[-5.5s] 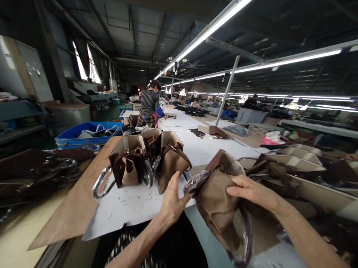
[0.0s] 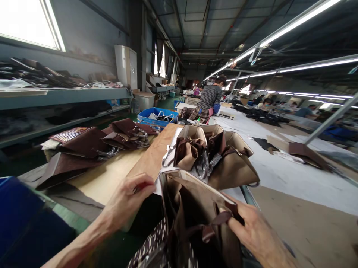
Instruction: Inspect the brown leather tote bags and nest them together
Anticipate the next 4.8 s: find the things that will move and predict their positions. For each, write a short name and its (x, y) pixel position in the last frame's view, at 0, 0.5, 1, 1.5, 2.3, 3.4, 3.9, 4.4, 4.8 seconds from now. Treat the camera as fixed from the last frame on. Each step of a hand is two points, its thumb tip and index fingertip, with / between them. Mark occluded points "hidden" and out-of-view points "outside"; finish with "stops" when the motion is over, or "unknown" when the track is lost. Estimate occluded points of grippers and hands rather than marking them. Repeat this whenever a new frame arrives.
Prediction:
brown leather tote bag: (199, 220) (207, 218) (202, 213) (210, 195) (209, 196) (209, 190) (207, 191) stops
left hand: (157, 189)/(156, 194) (192, 178)/(189, 179) (195, 179)/(193, 181) (203, 162)/(201, 168) (202, 161)/(198, 165) (199, 159)/(196, 159) (199, 157)/(201, 156) stops
right hand: (226, 211)/(215, 194) (241, 208)/(228, 189) (237, 194)/(227, 182) (241, 184)/(235, 171) (230, 186)/(237, 168) (231, 170)/(229, 173) (227, 169)/(226, 169) (221, 165)/(219, 169) (216, 162)/(218, 169)

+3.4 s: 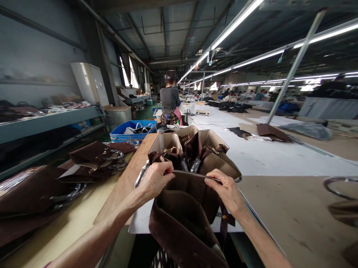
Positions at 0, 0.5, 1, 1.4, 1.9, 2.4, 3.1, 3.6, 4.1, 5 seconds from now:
brown leather tote bag: (187, 216) (185, 218) (184, 217) (183, 216) (182, 218) (182, 216) (182, 230) (200, 231) (204, 241) (197, 240)
left hand: (171, 176)/(168, 178) (171, 175)/(172, 172) (173, 174)/(176, 174) (172, 174)/(175, 174) (173, 174)/(176, 176) (173, 174)/(175, 177) (176, 181)/(180, 182) (157, 248)/(154, 204) outside/(168, 225) (142, 218)/(143, 222)
right hand: (207, 179)/(206, 183) (202, 180)/(202, 179) (196, 177)/(196, 181) (190, 174)/(194, 182) (180, 173)/(183, 178) (214, 181)/(213, 188) (182, 186)/(183, 183) (207, 184)/(216, 189) (217, 200)/(224, 204) (224, 209)/(223, 186)

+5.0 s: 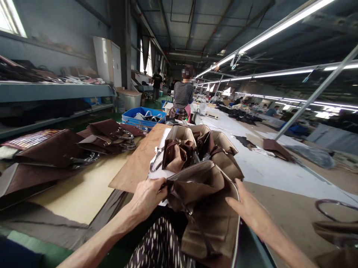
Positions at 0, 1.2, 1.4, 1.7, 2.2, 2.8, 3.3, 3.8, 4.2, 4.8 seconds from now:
brown leather tote bag: (206, 210) (192, 194) (191, 195) (191, 191) (192, 188) (191, 187) (187, 187) (181, 185) (178, 184) (185, 188)
left hand: (163, 185)/(162, 189) (176, 177)/(177, 174) (176, 171)/(178, 173) (175, 170)/(177, 173) (177, 169)/(177, 176) (178, 167)/(179, 174) (170, 165)/(171, 169) (186, 166)/(184, 160) (190, 167)/(193, 163) (189, 166)/(195, 168)
right hand: (231, 194)/(232, 177) (196, 166)/(197, 170) (197, 165)/(199, 170) (201, 162)/(200, 165) (200, 158)/(195, 151) (199, 155)/(194, 155) (195, 157)/(196, 161) (191, 157)/(190, 157) (199, 171)/(208, 152) (217, 171)/(211, 173)

